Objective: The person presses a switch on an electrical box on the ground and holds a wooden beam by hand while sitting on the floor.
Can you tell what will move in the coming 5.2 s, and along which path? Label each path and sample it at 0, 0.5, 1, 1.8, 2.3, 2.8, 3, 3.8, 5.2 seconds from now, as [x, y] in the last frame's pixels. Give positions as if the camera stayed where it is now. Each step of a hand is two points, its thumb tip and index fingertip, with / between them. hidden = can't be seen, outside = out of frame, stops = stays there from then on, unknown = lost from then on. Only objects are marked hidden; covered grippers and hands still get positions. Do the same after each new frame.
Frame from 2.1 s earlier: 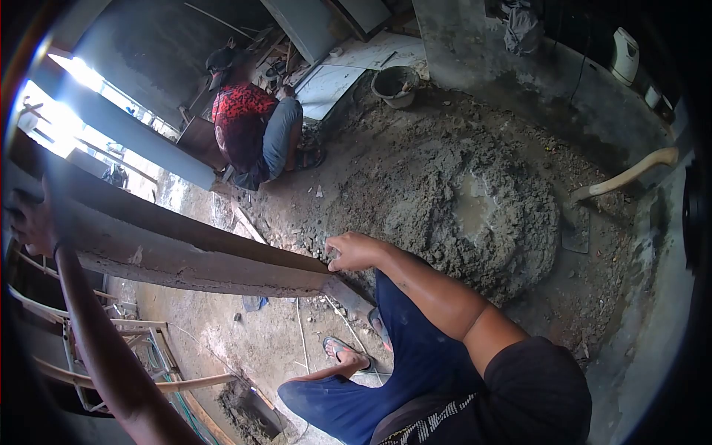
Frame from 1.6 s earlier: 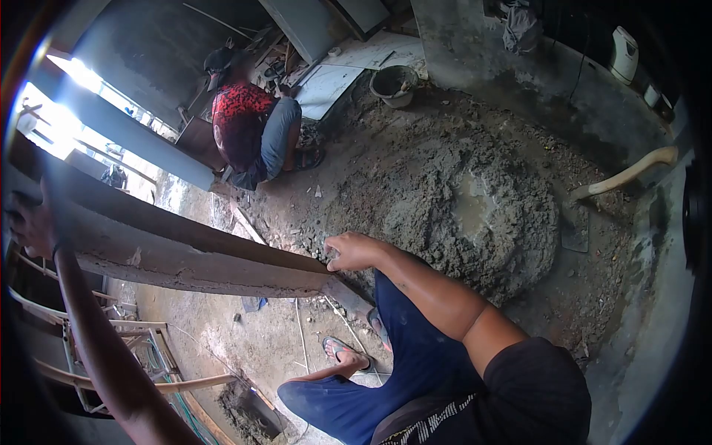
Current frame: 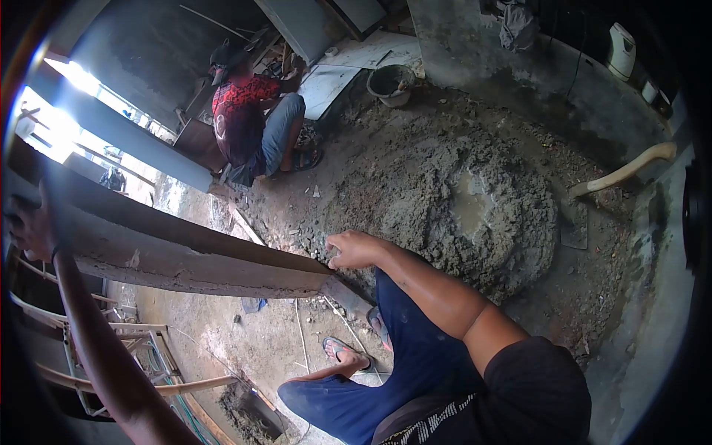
right hand: [333, 267]/[332, 248] [334, 267]/[332, 248] [335, 267]/[333, 249] [335, 266]/[334, 248] [335, 266]/[334, 248] [334, 269]/[334, 253] [320, 282]/[317, 274] [308, 312]/[302, 306] [320, 287]/[315, 274]

